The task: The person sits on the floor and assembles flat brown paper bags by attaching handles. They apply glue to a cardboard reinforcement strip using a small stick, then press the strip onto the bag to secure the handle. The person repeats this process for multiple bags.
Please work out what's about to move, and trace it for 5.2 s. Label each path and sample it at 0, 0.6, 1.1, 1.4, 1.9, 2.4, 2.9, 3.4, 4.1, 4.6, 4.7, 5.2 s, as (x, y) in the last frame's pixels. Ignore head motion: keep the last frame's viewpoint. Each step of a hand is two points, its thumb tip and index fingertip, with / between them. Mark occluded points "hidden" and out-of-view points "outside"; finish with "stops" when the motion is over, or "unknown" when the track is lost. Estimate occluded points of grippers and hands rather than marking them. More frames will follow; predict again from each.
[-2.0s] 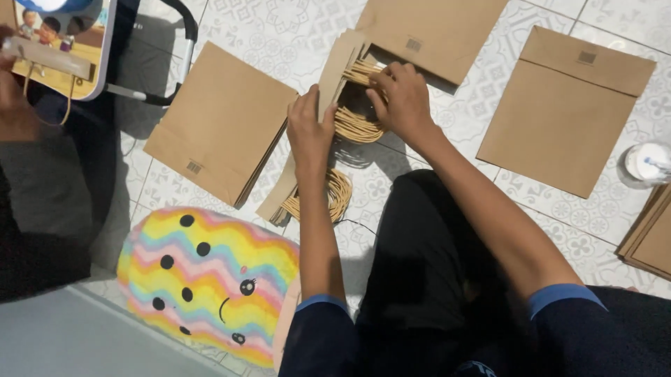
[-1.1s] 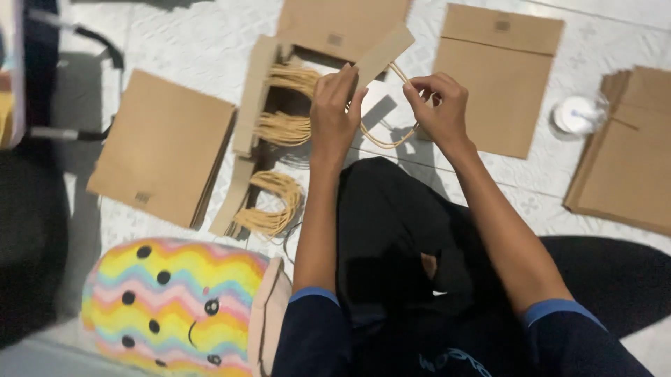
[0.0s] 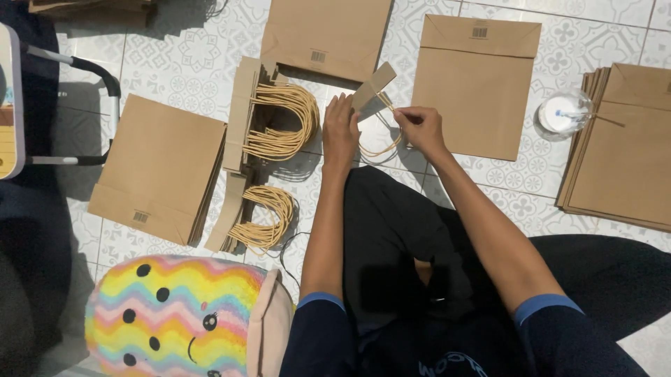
twisted paper handle with cardboard strip: (370, 92) (371, 95) (367, 82) (379, 81) (481, 130) (530, 135) (482, 100) (488, 109) (499, 104) (509, 101) (512, 101) (520, 103)
twisted paper handle with cardboard strip: hidden hidden (382, 94) (377, 101) (370, 112) stops
thin glue stick with blue tip: (590, 117) (590, 117) (590, 117) (590, 117) (590, 117) (590, 117) (590, 117) (581, 121) (593, 113) (636, 105) (619, 100) (563, 96)
left hand: (359, 114)/(352, 95) (361, 116)/(356, 95) (354, 103)/(352, 81) (362, 101)/(365, 77) (459, 154)/(450, 125) (478, 152)/(489, 141) (456, 109)/(463, 110) (462, 114)/(468, 112) (472, 111)/(473, 113) (483, 110)/(481, 109) (486, 110)/(484, 112) (498, 113)/(497, 108)
right hand: (396, 115)/(397, 110) (396, 120)/(396, 115) (403, 121)/(403, 117) (408, 115)/(403, 113) (504, 147)/(496, 142) (552, 167)/(548, 161) (644, 123)/(650, 112) (606, 119)/(609, 116) (610, 110)/(613, 110) (664, 104)/outside (645, 98)/(657, 93) (591, 92)/(600, 89)

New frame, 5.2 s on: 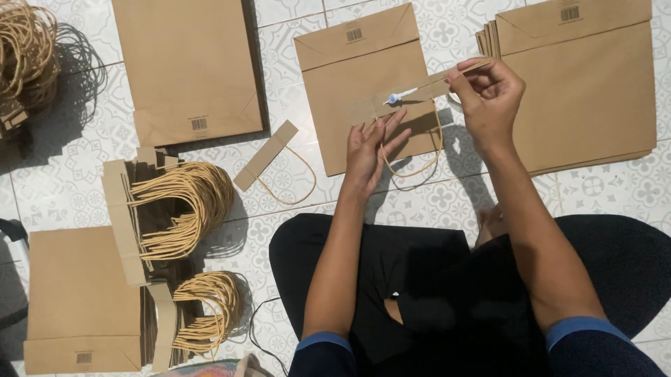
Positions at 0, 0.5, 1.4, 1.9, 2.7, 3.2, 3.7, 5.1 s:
thin glue stick with blue tip: (438, 80) (467, 65) (420, 89) (419, 91) (421, 89) (434, 85) (431, 86) (444, 78)
right hand: (452, 76)/(459, 71) (481, 60)/(489, 57) (433, 86)/(439, 78) (431, 87)/(437, 81) (433, 86)/(440, 80) (453, 76)/(455, 77) (447, 77)/(451, 71) (457, 77)/(461, 71)

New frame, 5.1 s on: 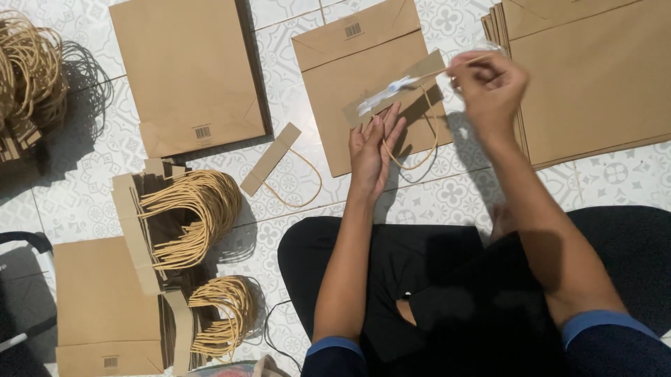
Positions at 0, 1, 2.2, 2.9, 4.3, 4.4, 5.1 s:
thin glue stick with blue tip: (440, 71) (457, 66) (452, 67) (437, 75) (499, 65) (498, 65) (523, 37)
left hand: (375, 120)/(379, 120) (373, 122)/(374, 119) (372, 123)/(375, 120) (372, 124)/(371, 113) (367, 126)/(363, 121) stops
right hand: (454, 69)/(457, 63) (475, 60)/(479, 57) (464, 63)/(473, 45) (447, 74)/(455, 53) (509, 60)/(509, 55) (509, 60)/(509, 55) (541, 29)/(553, 20)

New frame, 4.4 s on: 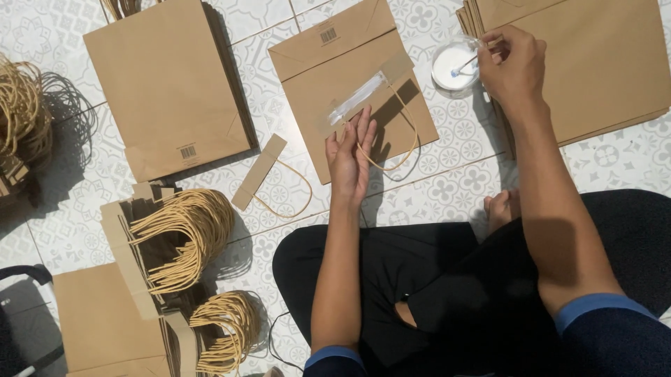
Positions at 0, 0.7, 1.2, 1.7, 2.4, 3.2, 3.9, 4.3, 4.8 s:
twisted paper handle with cardboard strip: (365, 96) (367, 95) (374, 93) (376, 92) (377, 94) (379, 93) (379, 93) (378, 96) (382, 98)
thin glue stick with blue tip: (476, 57) (495, 28) (459, 44) (465, 40) (451, 48) (430, 64) (456, 47) (404, 82) (394, 86)
left hand: (347, 129)/(343, 124) (349, 130)/(344, 124) (354, 129)/(348, 124) (353, 128)/(350, 127) (357, 129)/(353, 126) (358, 130)/(354, 126) (357, 130)/(351, 127) (358, 130)/(355, 127) (365, 129)/(363, 129)
right hand: (486, 51)/(485, 45) (511, 18)/(523, 8) (471, 37)/(483, 6) (477, 32)/(490, 7) (459, 42)/(470, 26) (436, 55)/(443, 43) (462, 38)/(471, 26) (407, 75)/(412, 64) (402, 80)/(406, 69)

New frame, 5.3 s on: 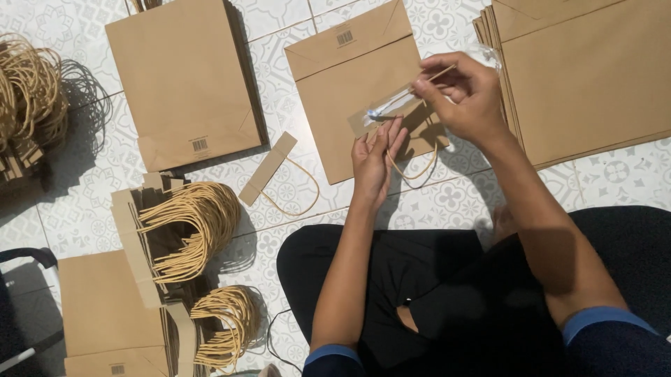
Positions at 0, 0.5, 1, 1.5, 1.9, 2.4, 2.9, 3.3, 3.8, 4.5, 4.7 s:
twisted paper handle with cardboard strip: (396, 103) (394, 98) (382, 90) (499, 43) (510, 63) (510, 81) (396, 178) (397, 152) (403, 152) (404, 169) (406, 166)
thin glue stick with blue tip: (413, 90) (498, 69) stops
flat brown paper bag: (366, 89) (366, 89) (366, 89) (366, 89) (361, 97) (366, 89) (376, 99) (371, 99) (367, 90) stops
left hand: (381, 131)/(382, 130) (372, 130)/(374, 129) (360, 125)/(359, 124) (373, 177)/(343, 131) (373, 166)/(351, 137) (361, 146)/(372, 124) (348, 134)/(351, 112) (363, 140)/(356, 115) (367, 146)/(359, 122) (374, 155)/(360, 120) (373, 152)/(361, 120)
right hand: (418, 88)/(423, 65) (515, 41)/(526, 15) (434, 99)/(427, 104) (488, 72)/(482, 74) (489, 116)/(482, 116) (494, 128)/(495, 131) (416, 220)/(417, 215) (407, 188)/(408, 190) (391, 180)/(398, 185) (426, 158)/(434, 164) (432, 156)/(440, 150)

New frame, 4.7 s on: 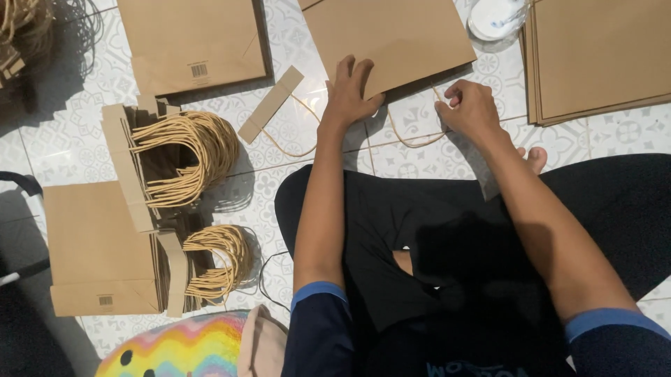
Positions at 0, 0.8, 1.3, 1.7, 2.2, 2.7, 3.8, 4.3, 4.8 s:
right hand: (442, 105)/(451, 100) (447, 109)/(446, 108) (446, 109)/(446, 108) (446, 110)/(445, 110) (446, 110)/(445, 109) (448, 111)/(445, 109) (449, 111)/(448, 110) (411, 106)/(417, 72) (376, 123)/(381, 89)

